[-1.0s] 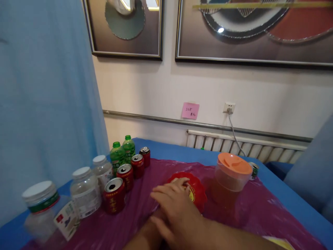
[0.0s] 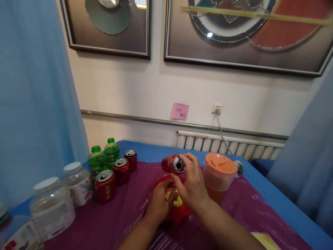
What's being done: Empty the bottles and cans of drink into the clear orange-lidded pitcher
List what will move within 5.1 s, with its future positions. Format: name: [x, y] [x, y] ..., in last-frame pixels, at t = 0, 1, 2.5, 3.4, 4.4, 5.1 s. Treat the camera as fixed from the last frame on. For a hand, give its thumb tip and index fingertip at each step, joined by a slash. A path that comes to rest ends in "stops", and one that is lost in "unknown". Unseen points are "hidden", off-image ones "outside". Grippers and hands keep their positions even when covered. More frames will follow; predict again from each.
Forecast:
red drink can: [173, 164] [177, 185] [174, 184] [176, 187] [180, 192] [180, 192]
clear pitcher with orange lid: [217, 179] [217, 179] [216, 178] [217, 179] [216, 186] [216, 188]
left hand: [173, 189]/[174, 182] [176, 192]/[172, 177] [178, 190]/[171, 176] [180, 197]/[174, 179] [184, 207]/[180, 185] [185, 208]/[181, 186]
right hand: [176, 176]/[178, 157] [174, 196]/[179, 169] [232, 158]/[226, 163] [227, 154]/[229, 164] [218, 159]/[225, 168] [217, 161]/[225, 171]

